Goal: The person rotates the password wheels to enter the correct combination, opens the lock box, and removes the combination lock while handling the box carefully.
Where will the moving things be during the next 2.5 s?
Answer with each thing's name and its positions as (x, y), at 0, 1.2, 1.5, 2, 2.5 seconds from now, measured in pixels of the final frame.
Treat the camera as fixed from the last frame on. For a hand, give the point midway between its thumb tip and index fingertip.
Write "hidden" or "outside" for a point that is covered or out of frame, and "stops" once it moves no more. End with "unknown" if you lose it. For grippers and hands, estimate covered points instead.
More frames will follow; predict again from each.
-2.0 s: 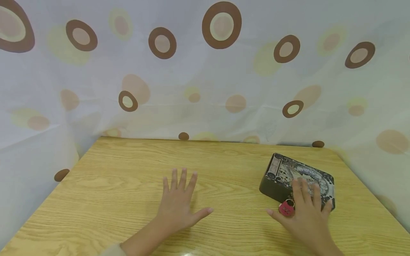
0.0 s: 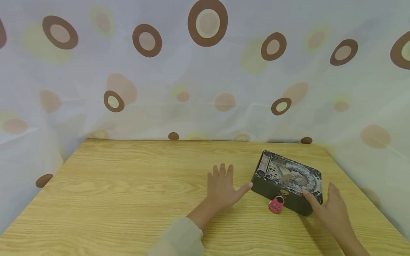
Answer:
left hand: (244, 172) (261, 171) (265, 174) (263, 176) (261, 175)
right hand: (319, 183) (315, 185) (314, 187) (311, 187) (308, 185)

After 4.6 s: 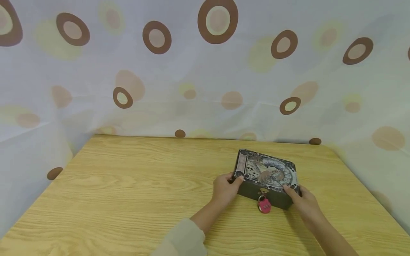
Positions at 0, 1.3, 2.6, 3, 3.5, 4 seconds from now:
black decorated tin box: (266, 176) (249, 175) (234, 173) (229, 174) (223, 173) (223, 173)
pink combination padlock: (264, 205) (250, 204) (237, 203) (232, 202) (226, 202) (226, 202)
left hand: (244, 174) (228, 175) (214, 174) (208, 175) (202, 176) (202, 176)
right hand: (291, 180) (273, 178) unknown

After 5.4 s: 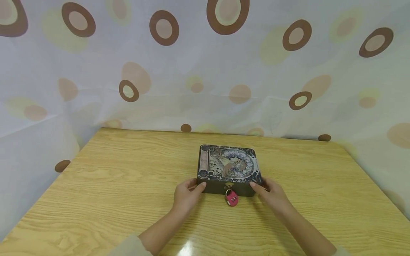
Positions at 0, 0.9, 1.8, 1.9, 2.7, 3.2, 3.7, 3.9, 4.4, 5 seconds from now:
left hand: (207, 179) (218, 192) (233, 194) (233, 194) (229, 193) stops
right hand: (257, 178) (250, 196) (241, 197) (241, 198) (236, 198) (235, 198) (234, 200) stops

